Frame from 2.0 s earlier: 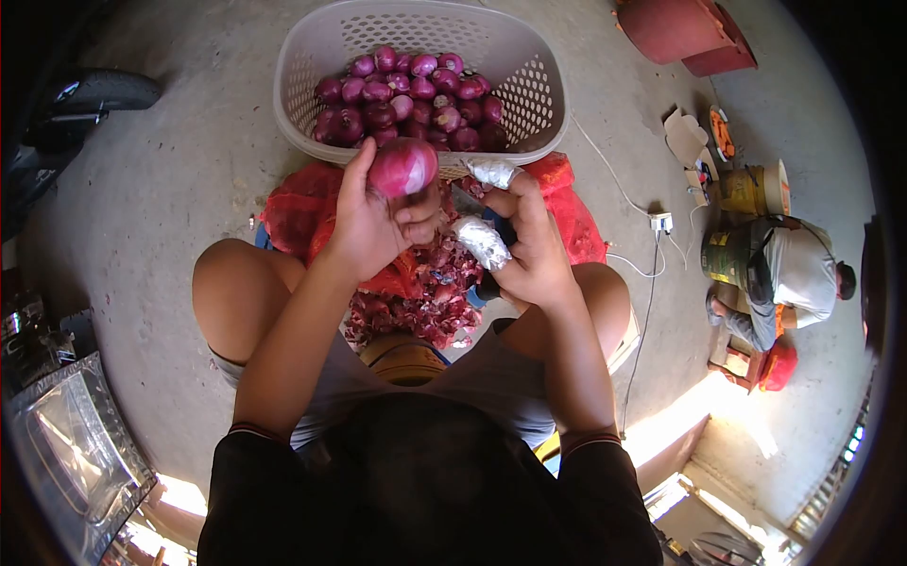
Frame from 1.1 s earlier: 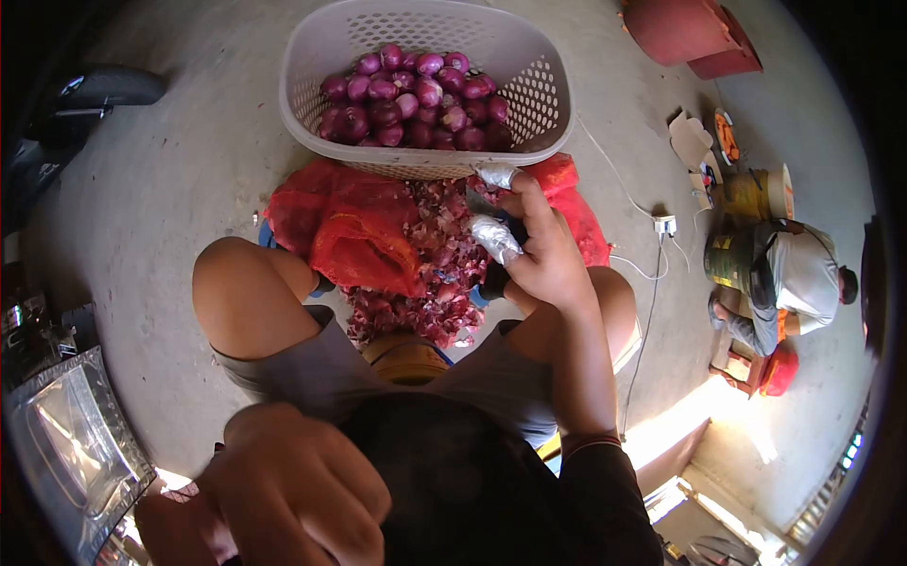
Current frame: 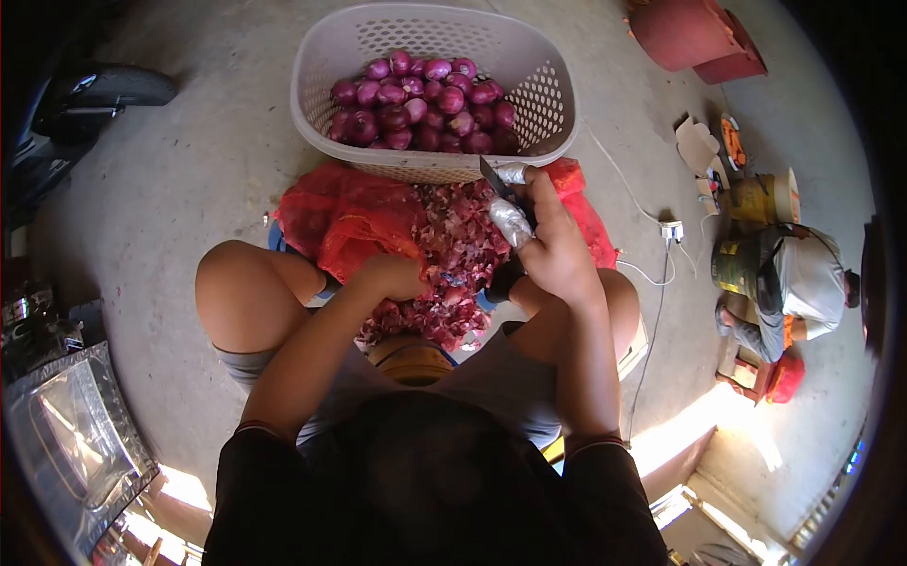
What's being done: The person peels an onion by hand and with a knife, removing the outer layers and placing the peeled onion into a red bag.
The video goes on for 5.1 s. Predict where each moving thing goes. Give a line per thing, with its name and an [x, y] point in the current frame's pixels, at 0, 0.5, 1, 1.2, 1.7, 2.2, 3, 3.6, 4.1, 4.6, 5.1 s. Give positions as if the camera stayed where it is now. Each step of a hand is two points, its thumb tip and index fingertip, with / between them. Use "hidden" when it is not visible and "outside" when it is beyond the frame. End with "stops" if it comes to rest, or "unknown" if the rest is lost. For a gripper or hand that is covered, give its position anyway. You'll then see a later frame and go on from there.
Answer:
red onion with papery skin: hidden hidden hidden hidden [373, 224] [431, 229] [416, 203] [421, 217] [421, 220] [418, 233] [416, 238]
small dark knife: [499, 185] [500, 189] [499, 210] [500, 208] [478, 214] [482, 207] [445, 222] [452, 233] [454, 218] [460, 217] [482, 203]
red mesh bag: [350, 224] [345, 217] [345, 218] [346, 217] [350, 219] [314, 214] stops
left hand: [416, 289]/[408, 280] [331, 223]/[323, 220] [328, 219]/[323, 220] [335, 227]/[327, 227] [382, 243]/[379, 223] [426, 263]/[445, 207] [388, 195]/[420, 169] [394, 195]/[441, 188] [387, 196]/[442, 189] [385, 217]/[423, 195] [369, 227]/[415, 196]
right hand: [510, 223]/[517, 173] [504, 221]/[515, 183] [505, 234]/[507, 192] [506, 230]/[511, 188] [497, 238]/[502, 195] [505, 241]/[502, 186] [446, 247]/[466, 181] [443, 259]/[456, 217] [454, 243]/[456, 197] [460, 241]/[458, 192] [478, 230]/[480, 183]

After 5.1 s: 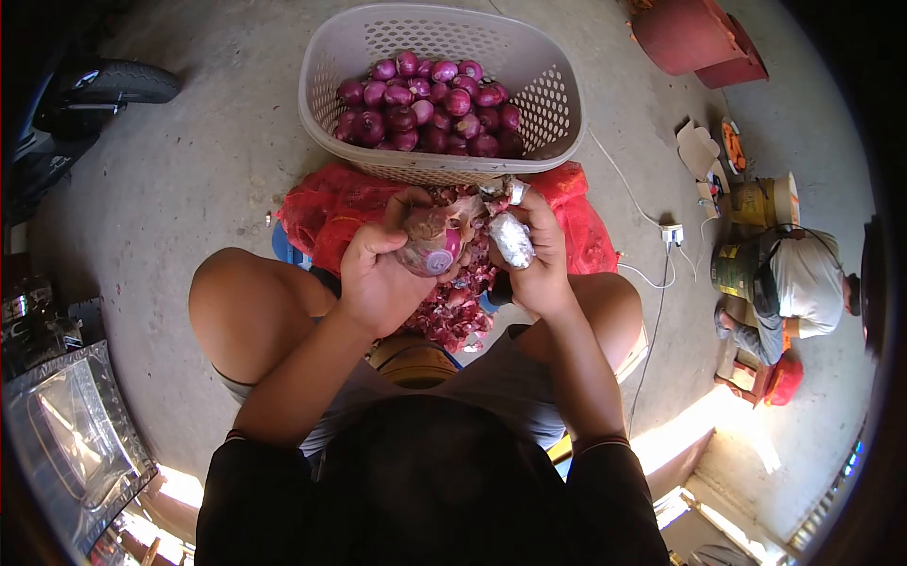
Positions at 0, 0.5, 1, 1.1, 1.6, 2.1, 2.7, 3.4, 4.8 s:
red onion with papery skin: [432, 241] [425, 222] [415, 208] [413, 209] [418, 202] [427, 204] [429, 205] [431, 205] [436, 208]
small dark knife: [496, 207] [513, 196] [538, 195] [543, 193] [520, 212] [502, 227] hidden hidden [492, 228]
left hand: [386, 229]/[432, 199] [389, 208]/[430, 186] [371, 178]/[421, 166] [368, 175]/[415, 164] [384, 186]/[415, 166] [394, 187]/[421, 171] [398, 190]/[424, 173] [409, 193]/[427, 174] [419, 201]/[433, 180]
right hand: [491, 233]/[495, 187] [506, 223]/[513, 178] [531, 220]/[534, 177] [539, 218]/[543, 177] [500, 252]/[506, 203] [516, 244]/[509, 209] [514, 254]/[490, 231] [507, 250]/[489, 230] [513, 252]/[503, 210]

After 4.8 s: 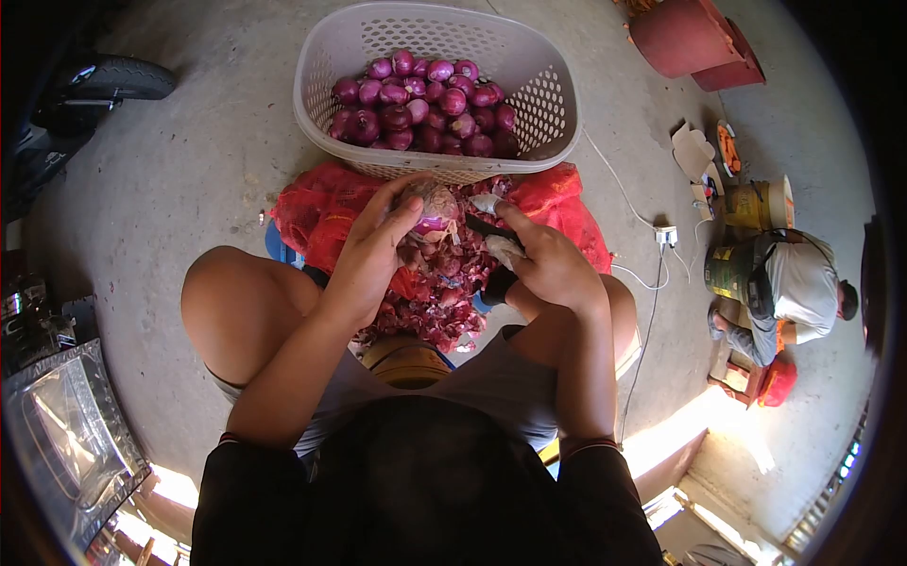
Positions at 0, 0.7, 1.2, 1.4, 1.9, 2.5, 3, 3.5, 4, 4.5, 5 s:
small dark knife: [486, 228] [485, 228] [484, 227] [487, 222] [467, 227] [484, 201] [494, 218] [471, 232] [487, 197] [499, 189] [471, 220]
left hand: [413, 201]/[428, 179] [415, 203]/[427, 181] [415, 202]/[425, 181] [415, 203]/[425, 182] [441, 218]/[436, 198] [430, 216]/[431, 200] [422, 209]/[427, 188] [436, 216]/[440, 197] [433, 216]/[432, 187] [418, 217]/[421, 167] [447, 235]/[436, 185]
right hand: [507, 252]/[497, 210] [499, 252]/[497, 208] [495, 248]/[503, 193] [497, 250]/[507, 186] [485, 260]/[486, 196] [492, 234]/[486, 188] [498, 242]/[503, 186] [484, 261]/[481, 211] [495, 230]/[492, 183] [501, 221]/[505, 172] [479, 240]/[476, 190]

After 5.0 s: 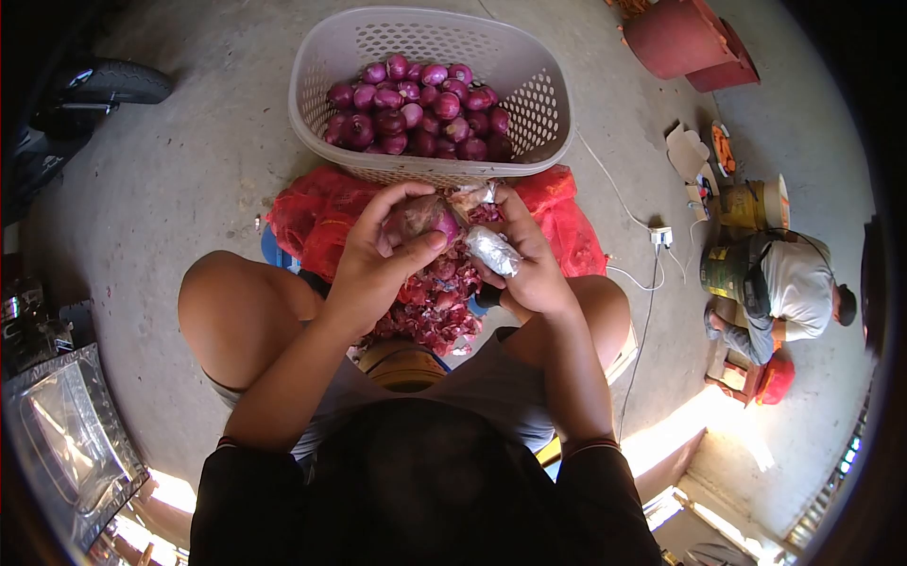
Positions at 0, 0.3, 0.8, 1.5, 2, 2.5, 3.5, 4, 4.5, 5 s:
small dark knife: [463, 224] [470, 208] [478, 225] [471, 222] [467, 220] [466, 214] [487, 206] [502, 198] [492, 209] [482, 220]
left hand: [440, 239]/[429, 190] [440, 235]/[429, 182] [424, 225]/[419, 180] [434, 242]/[428, 182] [424, 241]/[430, 187] [434, 247]/[432, 187] [386, 214]/[422, 186] [389, 212]/[425, 192] [417, 217]/[413, 187] [422, 219]/[410, 189]
right hand: [472, 244]/[468, 194] [476, 230]/[472, 192] [473, 244]/[473, 188] [474, 245]/[468, 205] [467, 243]/[465, 208] [467, 240]/[465, 209] [485, 225]/[477, 196] [501, 224]/[496, 192] [479, 248]/[503, 208] [491, 248]/[495, 191]

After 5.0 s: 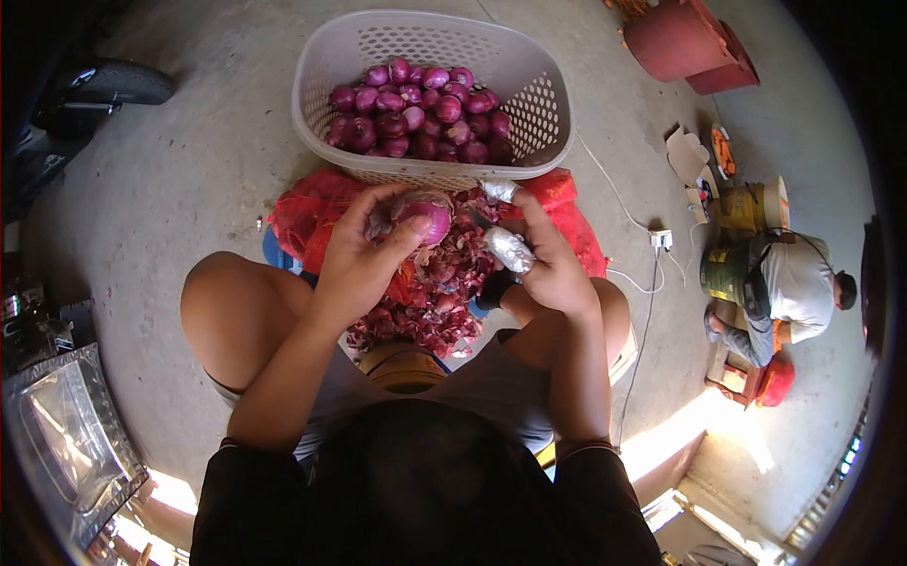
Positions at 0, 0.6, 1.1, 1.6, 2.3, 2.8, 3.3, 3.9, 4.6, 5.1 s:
red onion with papery skin: [421, 218] [424, 233] [432, 234] [430, 224] [424, 227] [422, 226] [423, 222] [419, 222] [420, 223] [429, 227]
small dark knife: [483, 222] [467, 244] [468, 230] [475, 242] [461, 239] [461, 225] [491, 230] [452, 239] [460, 234] [483, 214]
left hand: [424, 221]/[412, 192] [442, 263]/[432, 202] [449, 266]/[432, 204] [440, 256]/[419, 192] [443, 258]/[410, 199] [443, 256]/[406, 204] [444, 257]/[400, 192] [438, 254]/[400, 199] [441, 255]/[398, 202] [449, 261]/[401, 199]
right hand: [492, 250]/[497, 194] [476, 270]/[468, 219] [477, 253]/[469, 214] [480, 264]/[481, 203] [464, 262]/[468, 207] [462, 250]/[461, 206] [482, 256]/[487, 204] [457, 268]/[466, 212] [454, 261]/[465, 212] [480, 242]/[483, 199]

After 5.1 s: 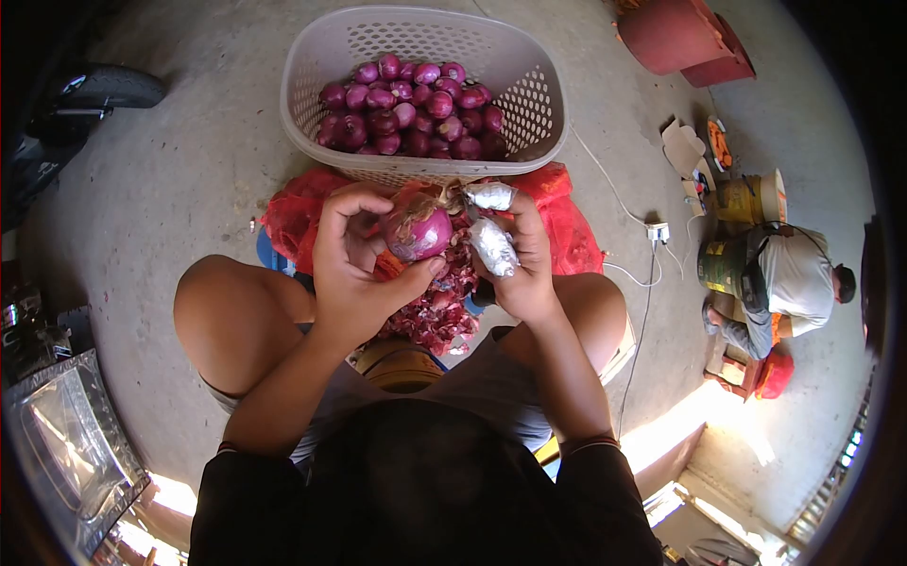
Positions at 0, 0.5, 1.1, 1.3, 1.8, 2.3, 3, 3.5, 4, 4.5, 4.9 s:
red onion with papery skin: [417, 228] [403, 214] [414, 232] [412, 231] [413, 229] [424, 238] [421, 239] [420, 237] stops
small dark knife: [473, 212] [489, 202] [457, 246] [454, 242] [452, 250] [464, 229] [458, 240] [464, 255] [468, 246] [453, 231] [467, 241]
left hand: [438, 262]/[387, 200] [407, 244]/[372, 177] [425, 262]/[414, 190] [424, 261]/[408, 188] [423, 256]/[404, 185] [427, 270]/[413, 194] [428, 273]/[422, 197] [424, 271]/[416, 194] [427, 270]/[409, 193] [423, 267]/[403, 190] [419, 267]/[400, 188]
right hand: [471, 242]/[473, 197] [482, 229]/[489, 189] [478, 274]/[467, 213] [467, 271]/[460, 212] [468, 278]/[459, 219] [464, 265]/[472, 201] [462, 273]/[462, 214] [469, 277]/[467, 210] [463, 271]/[464, 203] [454, 258]/[458, 198] [461, 260]/[458, 198]

